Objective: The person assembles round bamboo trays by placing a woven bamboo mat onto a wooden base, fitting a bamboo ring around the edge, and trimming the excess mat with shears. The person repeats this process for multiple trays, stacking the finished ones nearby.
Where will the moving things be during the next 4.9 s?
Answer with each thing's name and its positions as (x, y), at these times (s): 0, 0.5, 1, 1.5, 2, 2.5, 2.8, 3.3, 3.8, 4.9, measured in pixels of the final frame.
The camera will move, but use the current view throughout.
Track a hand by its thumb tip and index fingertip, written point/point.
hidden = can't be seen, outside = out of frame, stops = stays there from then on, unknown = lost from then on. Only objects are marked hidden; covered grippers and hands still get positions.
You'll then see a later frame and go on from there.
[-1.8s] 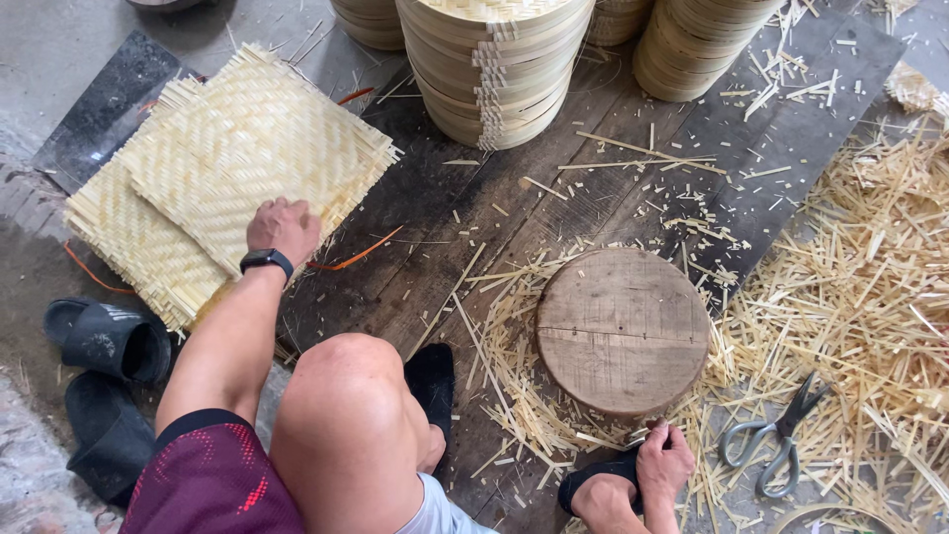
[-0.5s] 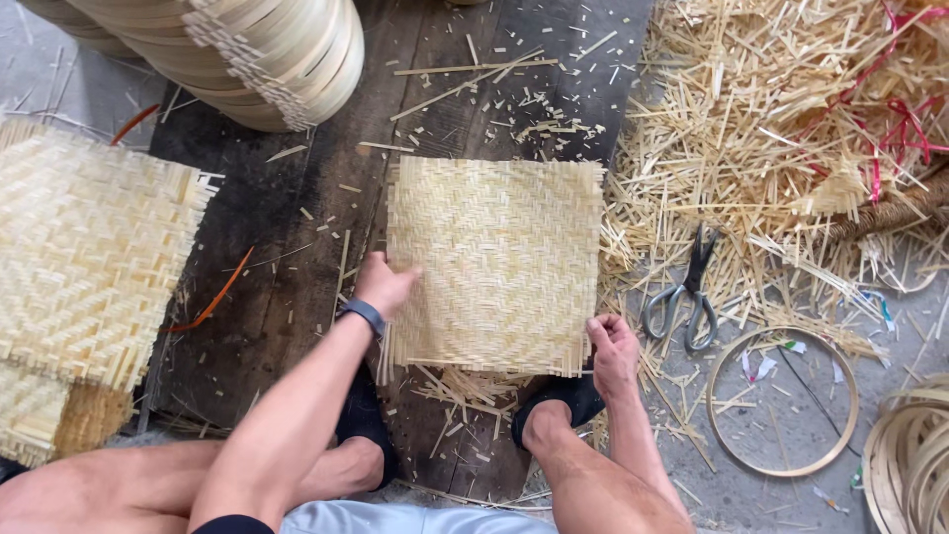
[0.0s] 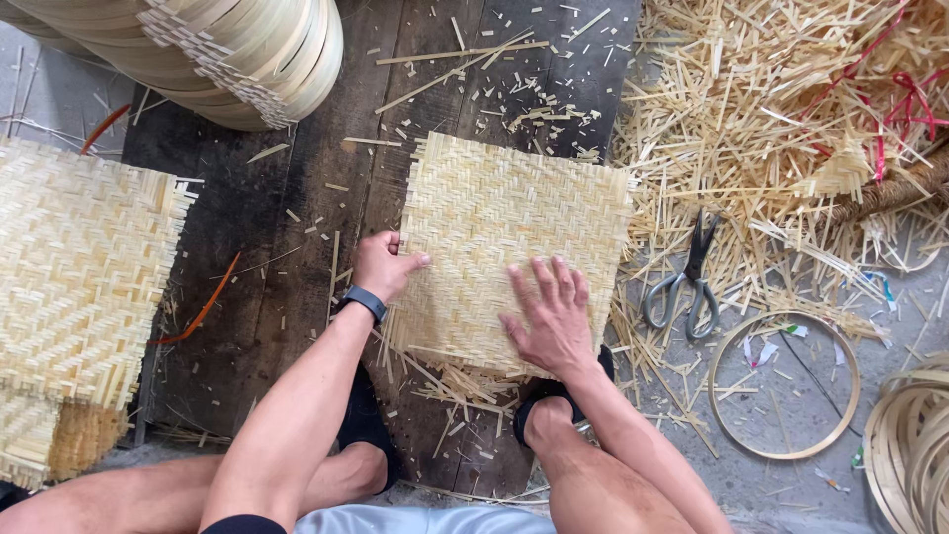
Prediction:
woven bamboo mat (tray bottom): (512, 252) (549, 277) (510, 259) (484, 264) (517, 263) stops
bamboo ring: (783, 384) (783, 384) (783, 384) (801, 414) (835, 516) (603, 383) (552, 355) (519, 260) (506, 255) (512, 255)
left hand: (428, 258)/(412, 249) (513, 335)/(510, 332) (431, 259)/(416, 247) (420, 270)/(389, 240) (671, 426)/(694, 340) (391, 218)/(430, 245) (397, 212)/(413, 243) (388, 204)/(409, 215) (420, 244)/(414, 218) (428, 244)/(421, 235)
right hand: (504, 315)/(520, 266) (499, 316)/(515, 267) (513, 314)/(527, 268) (715, 425)/(719, 426) (882, 448)/(866, 420) (817, 268)/(805, 214) (728, 279)/(727, 238) (641, 256)/(640, 246) (599, 269)/(606, 259) (604, 264)/(610, 256)

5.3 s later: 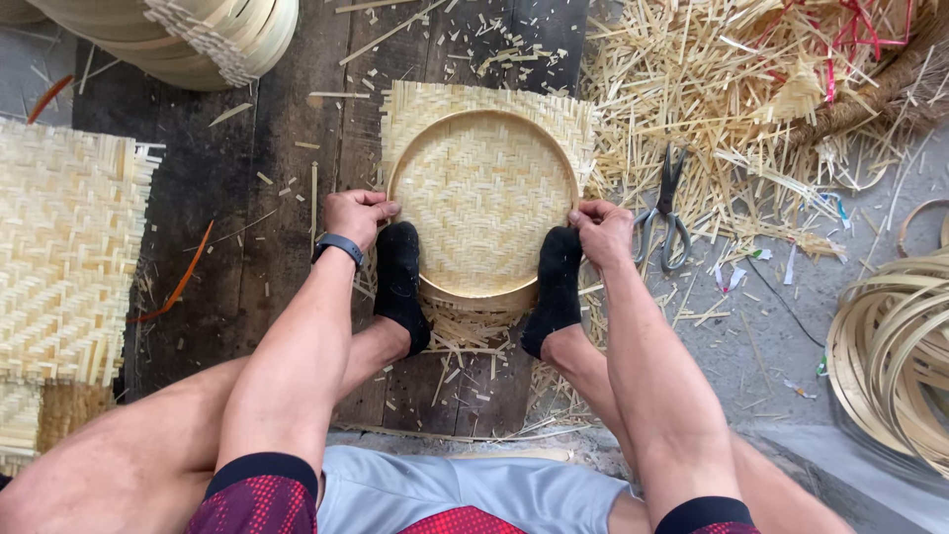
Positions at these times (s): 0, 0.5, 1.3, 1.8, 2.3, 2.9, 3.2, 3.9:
woven bamboo mat (tray bottom): (485, 196) (492, 192) (481, 199) (482, 207) (487, 217) (474, 219) (473, 226) (488, 227)
bamboo ring: (483, 203) (492, 202) (481, 204) (481, 211) (486, 219) (481, 225) (479, 228) (488, 230)
left hand: (395, 206)/(387, 198) (485, 116)/(486, 108) (481, 102)/(472, 117) (483, 108)/(466, 123) (483, 118)/(463, 122) (397, 174)/(387, 193) (399, 179)/(398, 197) (404, 186)/(395, 197)
right hand: (571, 213)/(576, 207) (439, 295)/(442, 234) (502, 116)/(503, 116) (553, 132)/(542, 167) (554, 135)/(544, 166) (412, 143)/(461, 154) (406, 141)/(464, 145) (443, 313)/(431, 271)

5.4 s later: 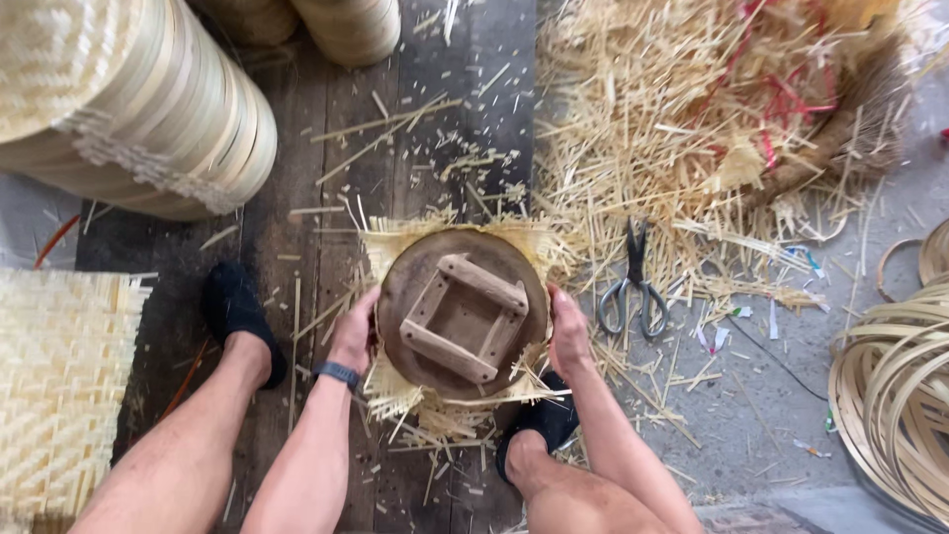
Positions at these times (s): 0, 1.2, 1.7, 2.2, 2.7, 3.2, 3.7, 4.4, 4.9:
woven bamboo mat (tray bottom): (461, 314) (478, 330) (496, 334) (473, 313) (471, 314) (469, 319) (469, 321) (460, 328) (456, 332)
bamboo ring: (461, 314) (478, 330) (496, 334) (472, 315) (471, 314) (469, 319) (469, 321) (460, 328) (456, 332)
round wooden base: (461, 314) (478, 330) (496, 334) (471, 318) (470, 315) (469, 319) (469, 320) (460, 328) (456, 332)
metal shears: (635, 282) (635, 282) (656, 302) (610, 358) (574, 331) (576, 312) (567, 306) (552, 295) (559, 299)
left hand: (374, 293)/(387, 299) (455, 347)/(424, 291) (552, 334)/(498, 286) (520, 340)/(502, 291) (512, 345)/(502, 292) (500, 359)/(509, 307) (481, 364)/(513, 325) (510, 363)/(477, 310) (490, 386)/(480, 325)
right hand: (562, 293)/(544, 282) (498, 337)/(523, 296) (638, 342)/(682, 331) (602, 377)/(623, 373) (579, 345)/(600, 344) (580, 326)/(605, 321) (575, 325)/(599, 305) (580, 295)/(579, 290) (578, 293)/(575, 287)

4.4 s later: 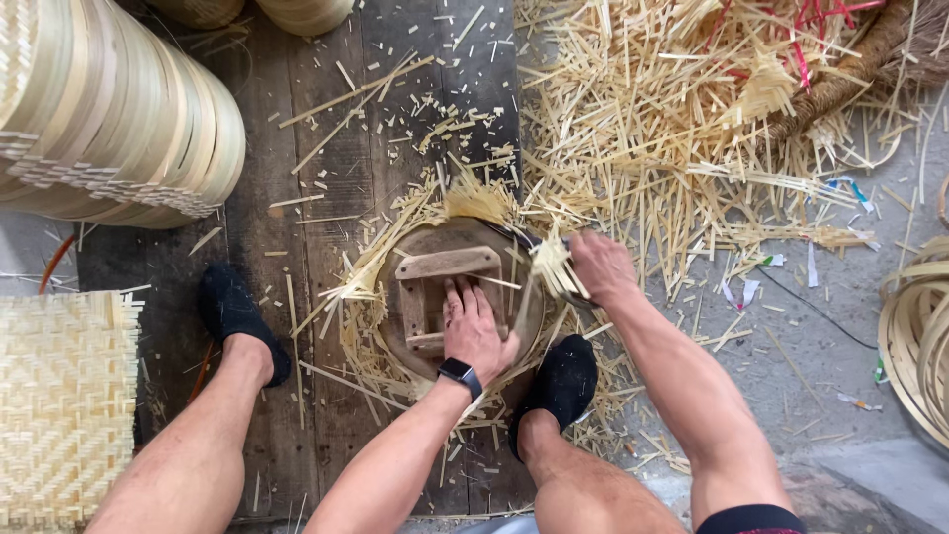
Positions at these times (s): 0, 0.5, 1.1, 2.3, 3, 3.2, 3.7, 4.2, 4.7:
metal shears: (556, 255) (563, 258) (570, 251) (552, 257) (514, 249) (559, 250) (535, 256) (542, 255) (549, 258)
left hand: (513, 334)/(472, 284) (493, 359)/(477, 299) (450, 369)/(470, 313) (492, 338)/(471, 275) (472, 360)/(485, 297) (478, 345)/(467, 291) (505, 331)/(468, 286) (493, 358)/(477, 301) (467, 376)/(480, 318)
right hand: (584, 252)/(583, 248) (580, 252)/(577, 244) (597, 268)/(604, 261) (569, 266)/(585, 253) (533, 258)/(551, 236) (565, 267)/(591, 260) (543, 267)/(564, 239) (561, 260)/(574, 246) (563, 269)/(583, 257)

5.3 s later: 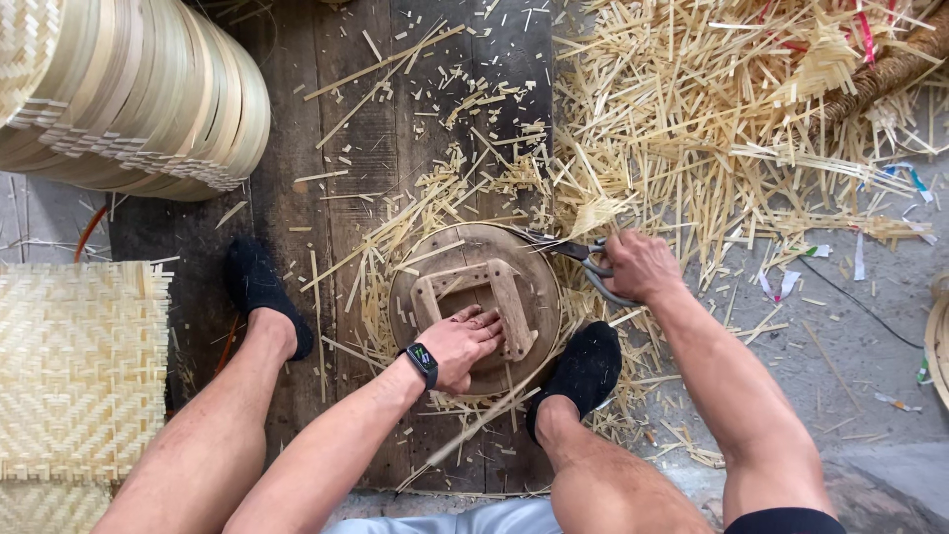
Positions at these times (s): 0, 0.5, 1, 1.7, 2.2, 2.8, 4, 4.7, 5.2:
woven bamboo mat (tray bottom): (474, 310) (477, 312) (472, 314) (478, 315) (479, 316) (469, 308) (475, 258) (452, 215) (468, 211)
bamboo ring: (474, 310) (477, 312) (472, 314) (477, 315) (479, 316) (469, 308) (475, 258) (457, 217) (468, 211)
round wooden base: (474, 310) (478, 311) (476, 312) (483, 314) (485, 314) (469, 306) (472, 256) (474, 229) (578, 309)
metal shears: (581, 254) (598, 212) (649, 295) (640, 243) stops
left hand: (458, 373)/(499, 331) (463, 374)/(504, 334) (462, 378)/(501, 336) (497, 234)/(495, 219) (512, 235)/(502, 231) (417, 251)/(406, 246) (452, 336)/(445, 340) (421, 282)/(390, 274) (401, 246)/(400, 215)
right hand: (603, 263)/(617, 253) (612, 229)/(631, 236) (645, 312)/(657, 308) (618, 284)/(641, 257) (549, 292)/(555, 293) (545, 305)/(554, 301) (553, 287)/(557, 288) (485, 234)/(473, 219) (678, 309)/(630, 267)

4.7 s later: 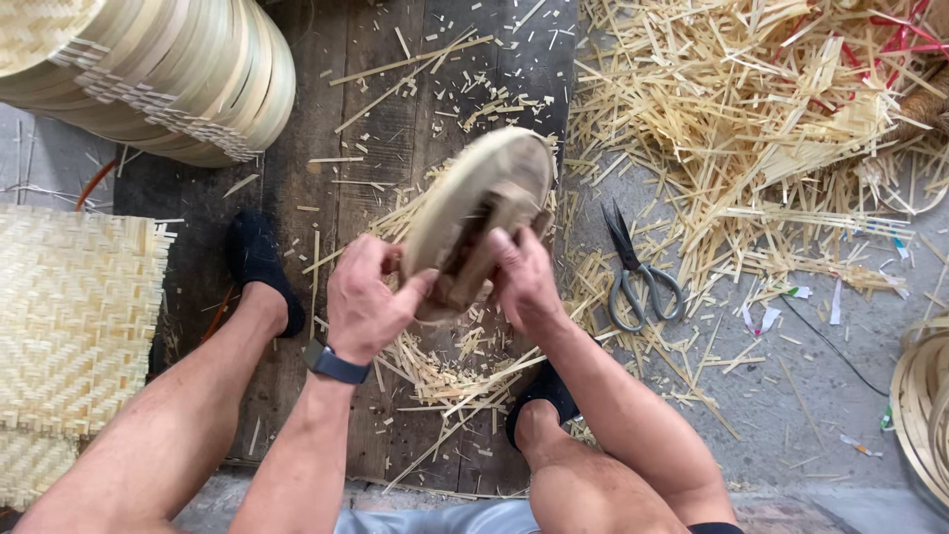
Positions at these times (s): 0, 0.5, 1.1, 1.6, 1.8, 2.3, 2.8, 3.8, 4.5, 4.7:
woven bamboo mat (tray bottom): (463, 215) (480, 213) (454, 245) (479, 253) (473, 250) (401, 45) outside outside hidden hidden
bamboo ring: (467, 218) (479, 213) (454, 245) (479, 253) (473, 250) (402, 45) outside outside hidden hidden
round wooden base: (486, 230) (576, 321) (537, 328) (516, 304) (507, 294) (484, 269) stops
square woven bamboo mat: (71, 322) (71, 322) (71, 322) (71, 322) (71, 322) (71, 322) (71, 322) (90, 314) (182, 225) (403, 251)
left hand: (425, 275)/(397, 263) (415, 235)/(416, 206) (369, 180)/(375, 207) (526, 317)/(511, 264) (527, 343)/(534, 311) (322, 179)/(331, 167) (64, 52)/(74, 28) (193, 338)/(117, 321) (52, 406)/(53, 419) (353, 369)/(346, 357)
right hand: (496, 237)/(485, 221) (668, 336)/(627, 290) (580, 301)/(535, 312) (549, 332)/(551, 351) (613, 322)/(612, 313) (569, 349)/(573, 346) (579, 344)/(584, 343) (570, 301)/(563, 322) (587, 310)/(570, 314) (599, 296)/(569, 295)

